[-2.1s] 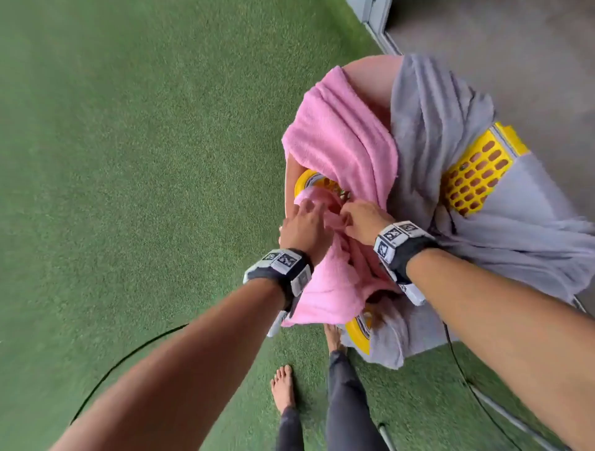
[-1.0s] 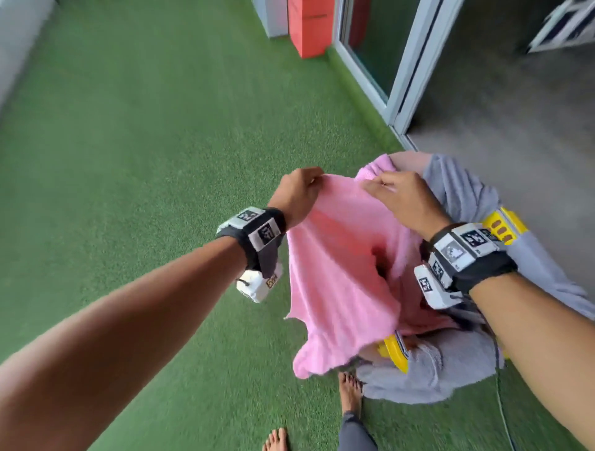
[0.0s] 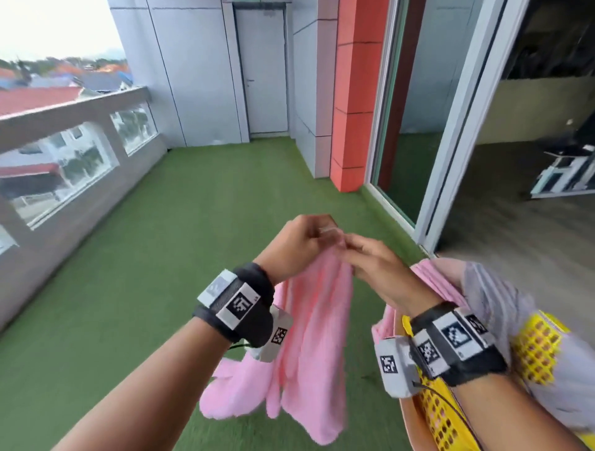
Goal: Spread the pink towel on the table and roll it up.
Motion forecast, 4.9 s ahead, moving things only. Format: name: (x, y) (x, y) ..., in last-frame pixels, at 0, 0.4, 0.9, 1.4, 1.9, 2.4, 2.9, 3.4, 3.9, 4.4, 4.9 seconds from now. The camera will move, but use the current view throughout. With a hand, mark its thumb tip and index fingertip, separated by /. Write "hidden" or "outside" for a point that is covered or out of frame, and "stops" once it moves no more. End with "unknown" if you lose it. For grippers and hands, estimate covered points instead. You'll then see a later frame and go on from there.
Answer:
pink towel: (311, 344) (329, 376) (347, 368) (345, 359) (338, 364) (346, 372) (334, 365) (337, 365) (331, 362) (331, 364) (339, 363)
left hand: (338, 232)/(336, 244) (318, 276)/(299, 301) (336, 293)/(317, 318) (340, 282)/(332, 304) (331, 278)/(306, 300) (342, 280)/(320, 303) (324, 258)/(311, 281) (332, 247)/(313, 271) (339, 250)/(314, 275) (338, 249)/(323, 274) (345, 266)/(339, 273)
right hand: (334, 254)/(324, 252) (361, 252)/(362, 268) (373, 262)/(376, 280) (379, 256)/(381, 274) (364, 259)/(368, 282) (355, 269)/(363, 296) (344, 276)/(341, 288) (337, 282)/(339, 292) (328, 286)/(335, 299) (322, 290)/(349, 308) (334, 291)/(347, 308)

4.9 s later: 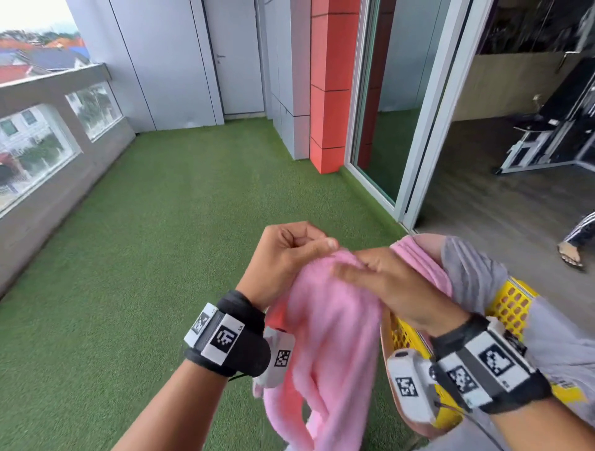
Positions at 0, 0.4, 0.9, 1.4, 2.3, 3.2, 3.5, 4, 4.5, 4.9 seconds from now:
pink towel: (333, 344) (334, 351) (333, 331) (345, 325) (320, 352) outside outside outside outside outside
left hand: (334, 245)/(328, 253) (338, 241)/(335, 247) (328, 237)/(322, 240) (322, 251)/(323, 255) (337, 248)/(331, 269) outside outside outside outside outside
right hand: (325, 271)/(339, 288) (327, 267)/(337, 281) (341, 235)/(342, 253) (361, 221)/(361, 231) (331, 271)/(347, 294) outside outside outside outside outside

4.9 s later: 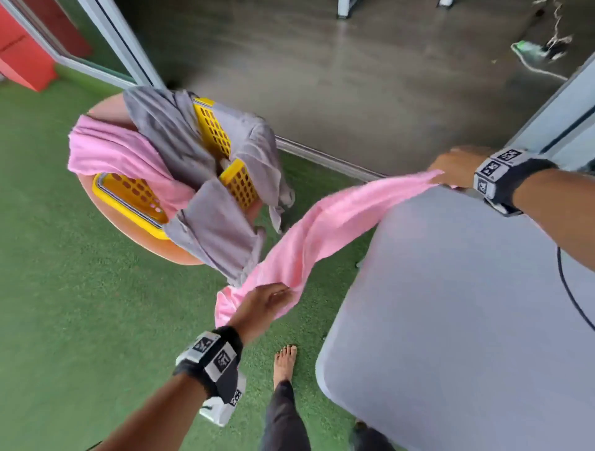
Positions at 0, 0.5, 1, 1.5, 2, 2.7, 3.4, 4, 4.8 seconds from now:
pink towel: (316, 232) (403, 300) (410, 303) (408, 292) (449, 326) (580, 391) outside outside outside
left hand: (292, 294)/(297, 303) (517, 446)/(498, 422) (435, 446)/(446, 378) (447, 429)/(454, 381) outside outside outside outside outside
right hand: (431, 177)/(444, 186) (545, 279)/(547, 264) (483, 293)/(499, 267) (494, 279)/(499, 268) outside outside outside outside outside

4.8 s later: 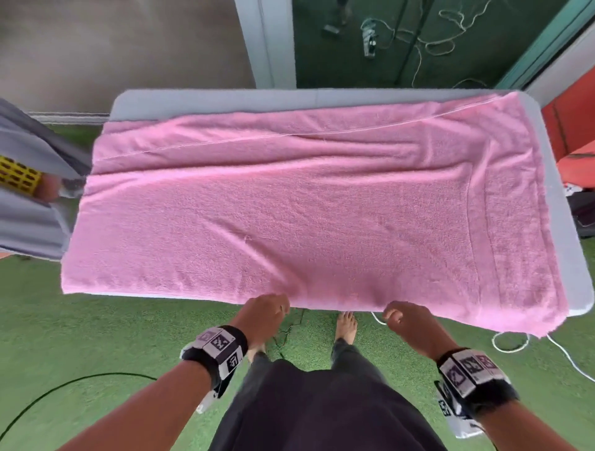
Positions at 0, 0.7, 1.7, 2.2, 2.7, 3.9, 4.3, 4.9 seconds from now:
pink towel: (311, 209) (266, 214) (243, 204) (243, 204) (243, 204) (243, 204) (243, 204) (243, 186)
left hand: (281, 303)/(287, 308) (63, 292)/(86, 278) (63, 345)/(70, 337) unknown
right hand: (388, 320)/(381, 317) (229, 296)/(224, 295) (230, 330)/(230, 334) unknown

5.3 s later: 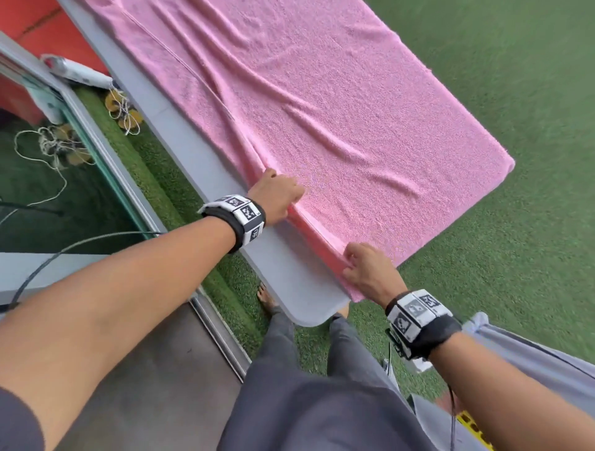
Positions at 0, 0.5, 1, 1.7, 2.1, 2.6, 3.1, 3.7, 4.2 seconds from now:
pink towel: (311, 107) (293, 128) (287, 116) (214, 52) (214, 46) (229, 46) (235, 50) (243, 68) (292, 106)
left hand: (286, 201)/(293, 202) (203, 250)/(216, 255) (213, 258)/(223, 256) (114, 109)/(125, 94) (113, 78)/(131, 74) (114, 80)/(130, 69) (102, 66)/(119, 67) (106, 137)/(111, 131) unknown
right hand: (346, 265)/(346, 264) (280, 326)/(280, 328) (272, 326)/(272, 323) (154, 145)/(157, 135) (167, 133)/(164, 136) (164, 134)/(164, 135) (157, 133)/(159, 134) (154, 171)/(157, 173) unknown

